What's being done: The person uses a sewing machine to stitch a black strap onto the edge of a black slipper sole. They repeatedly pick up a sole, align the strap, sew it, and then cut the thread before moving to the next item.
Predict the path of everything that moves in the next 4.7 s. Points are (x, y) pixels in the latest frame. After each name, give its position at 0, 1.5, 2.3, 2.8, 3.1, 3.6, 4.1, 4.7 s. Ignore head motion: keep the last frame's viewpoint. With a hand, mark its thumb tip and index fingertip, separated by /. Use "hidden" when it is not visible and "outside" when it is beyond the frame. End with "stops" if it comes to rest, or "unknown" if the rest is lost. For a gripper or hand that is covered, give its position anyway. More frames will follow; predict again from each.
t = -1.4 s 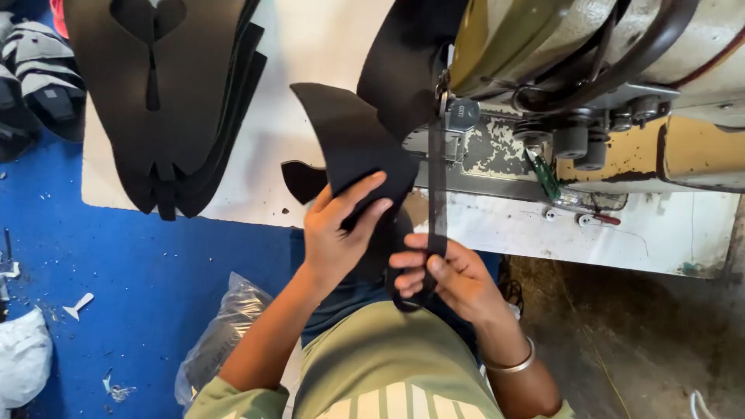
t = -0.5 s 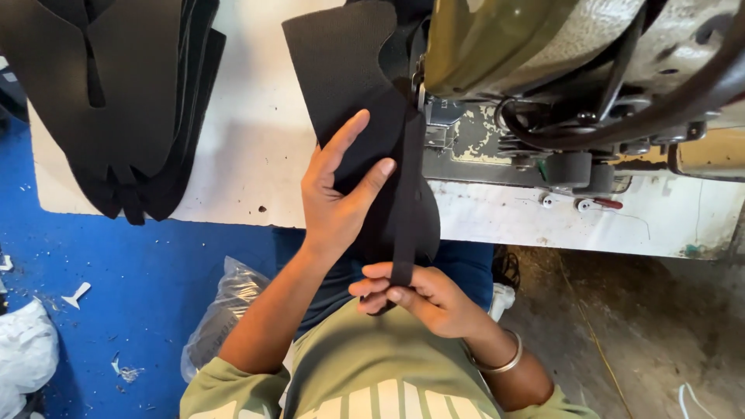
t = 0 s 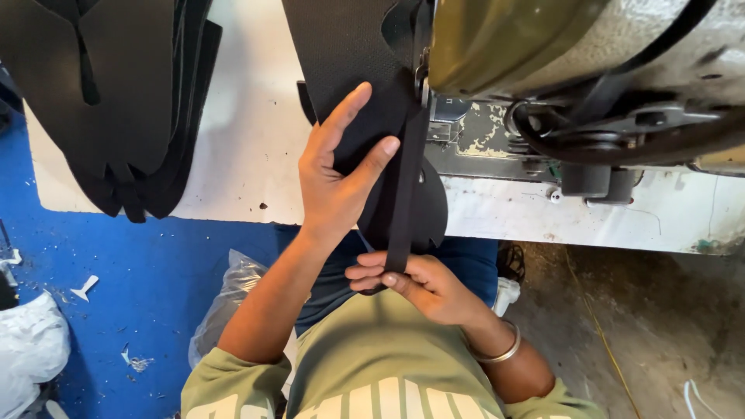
black flat slipper piece: (372, 105) (393, 105) (394, 96) (392, 94) (389, 87) (385, 77) (374, 78) (377, 78)
long black strap: (405, 198) (395, 206) (422, 198) (419, 195) (402, 196) (403, 213) (415, 200) (413, 200)
left hand: (392, 146)/(364, 94) (414, 163)/(418, 144) (420, 152)/(426, 130) (422, 154)/(427, 129) (405, 154)/(419, 130) (411, 156)/(416, 134) (415, 151)/(421, 132) (414, 150)/(426, 134)
right hand: (388, 276)/(363, 256) (454, 192)/(458, 161) (444, 167)/(451, 139) (394, 185)/(407, 151) (335, 173)/(344, 141) (414, 236)/(412, 230) (439, 157)/(458, 131) (421, 176)/(418, 155)

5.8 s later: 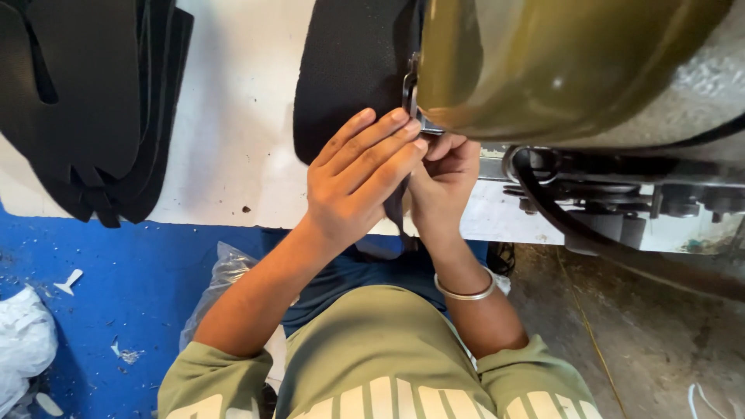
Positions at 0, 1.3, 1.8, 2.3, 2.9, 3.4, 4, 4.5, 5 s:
black flat slipper piece: (352, 64) (333, 86) stops
black flat slipper piece: (52, 72) (52, 72) (52, 72) (52, 72) (52, 72) (52, 72) (45, 78) (39, 84) outside
long black strap: (396, 204) (409, 339) outside (253, 365) (387, 208) (375, 222) (383, 174) (385, 183) (393, 198)
left hand: (407, 157)/(416, 136) (307, 404)/(419, 353) outside outside (419, 296)/(429, 299) (422, 291)/(413, 283) (57, 94)/outside (152, 121)/(35, 78) outside
right hand: (413, 145)/(440, 151) outside outside (374, 303)/(377, 271) (484, 265)/(466, 246) (369, 190)/(349, 175) (378, 207)/(362, 206) (375, 216)/(357, 210) (387, 238)/(370, 231)

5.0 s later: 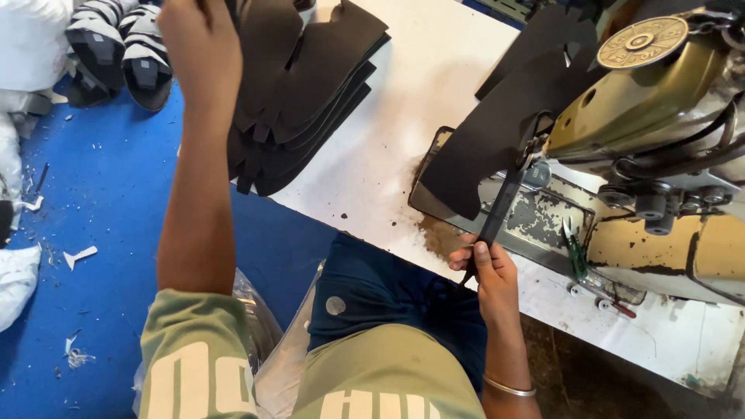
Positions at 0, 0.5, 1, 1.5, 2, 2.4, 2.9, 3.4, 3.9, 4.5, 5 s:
black flat slipper piece: (274, 47) (368, 214) (375, 242) (466, 188) (503, 151) (510, 146) (517, 147) (506, 152) (506, 168) (508, 159) (509, 155)
long black strap: (497, 215) (494, 224) (500, 220) (495, 232) (494, 227) (485, 226) (478, 226) (498, 240) (495, 239) (494, 232) (501, 231)
left hand: outside (335, 226)/(305, 188) (343, 240)/(339, 207) (461, 221)/(463, 198) (500, 193)/(498, 158) (498, 190)/(496, 155) (505, 175)/(501, 138) (503, 209)/(524, 198) (501, 210)/(521, 200) (509, 206)/(522, 196) (517, 202)/(529, 187)
right hand: (483, 243)/(465, 239) (474, 265)/(462, 250) (503, 218)/(491, 202) (487, 271)/(468, 266) (476, 282)/(455, 277) (459, 277)/(440, 269) (450, 272)/(434, 266) (544, 266)/(530, 266) (521, 259)/(534, 237) (525, 237)/(535, 215) (532, 225)/(544, 207)

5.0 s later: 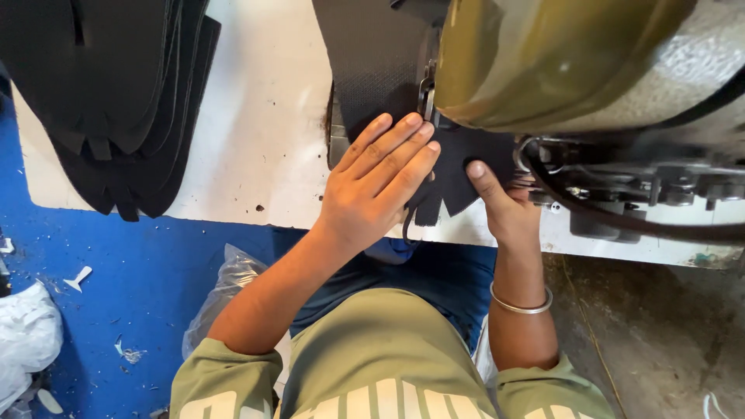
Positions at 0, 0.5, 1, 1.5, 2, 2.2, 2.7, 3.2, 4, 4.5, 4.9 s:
black flat slipper piece: (402, 99) (402, 92) (402, 91) (395, 94) (396, 91) (401, 91) (367, 111) (384, 87) (378, 88) (371, 81) (370, 77)
long black strap: (410, 215) (428, 199) (426, 196) (426, 194) (411, 197) (413, 203) (399, 208) (419, 212) (402, 198) stops
left hand: (426, 166)/(433, 145) (429, 160)/(439, 137) (414, 172)/(440, 134) (428, 162)/(434, 141) (423, 156)/(429, 138) (421, 166)/(436, 142) (407, 157)/(414, 138) (428, 159)/(436, 140) (416, 154)/(426, 136) stops
right hand: (474, 167)/(487, 137) (441, 172)/(448, 144) (433, 166)/(438, 142) (399, 187)/(412, 155) (370, 184)/(386, 150) (361, 189)/(364, 159) (422, 233)/(415, 213) (424, 170)/(427, 151) (413, 185)/(422, 145) (414, 165)/(431, 144) (421, 151)/(442, 158)

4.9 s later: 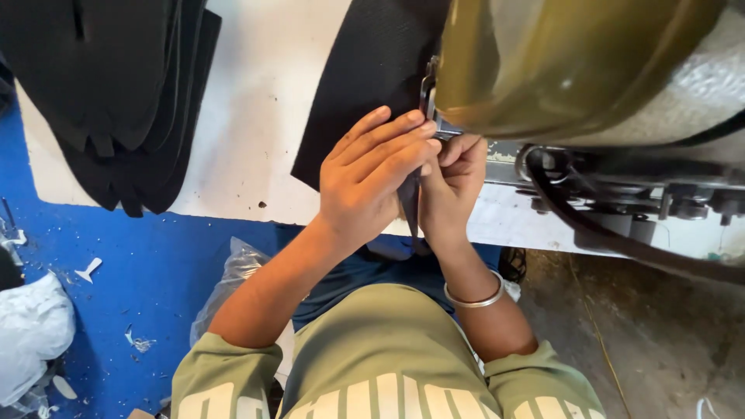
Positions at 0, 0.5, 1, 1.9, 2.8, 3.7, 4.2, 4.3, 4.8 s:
black flat slipper piece: (372, 76) (382, 56) outside stops
black flat slipper piece: (84, 49) (84, 49) (84, 49) hidden (362, 118) (384, 97) (382, 79) (380, 80) (407, 95)
long black strap: (410, 200) (389, 202) (388, 175) (425, 138) (433, 191) (416, 181) (413, 226) (426, 217) (406, 204)
left hand: (421, 156)/(430, 142) (420, 147)/(429, 143) (357, 252)/(364, 242) unknown
right hand: (426, 150)/(446, 157) (485, 100)/(479, 82) (469, 129)/(442, 141) (407, 187)/(393, 185) (424, 283)/(410, 263) (403, 269)/(389, 255) (414, 268)/(409, 255) (464, 238)/(460, 229) (459, 202)/(470, 169)

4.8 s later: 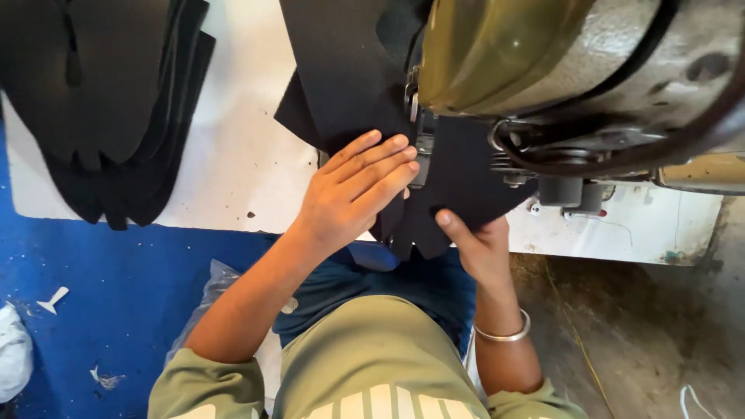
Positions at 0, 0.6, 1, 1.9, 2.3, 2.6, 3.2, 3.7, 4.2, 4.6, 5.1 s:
black flat slipper piece: (390, 116) (386, 110) (381, 104) (381, 110) (374, 104) (371, 101) (378, 99) (369, 94) (361, 98) (341, 112) (351, 101)
long black strap: (392, 215) (397, 208) (405, 200) (407, 205) (398, 203) (388, 221) (411, 210) (417, 209) (404, 209) (401, 213) (385, 208)
left hand: (409, 184)/(415, 162) (415, 170)/(414, 153) (416, 167)/(417, 145) (415, 162)/(417, 140) (407, 169)/(412, 143) (404, 169)/(407, 147) (411, 168)/(419, 149) (410, 167)/(418, 142) (414, 171)/(420, 150) (409, 174)/(420, 164) (413, 172)/(418, 150)
right hand: (442, 213)/(451, 183) (445, 184)/(454, 154) (442, 176)/(455, 152) (413, 192)/(400, 173) (342, 166)/(348, 141) (391, 246)/(384, 227) (431, 174)/(439, 159) (419, 183)/(424, 158) (408, 188)/(406, 169) (413, 195)/(410, 177) (401, 192)/(408, 168)

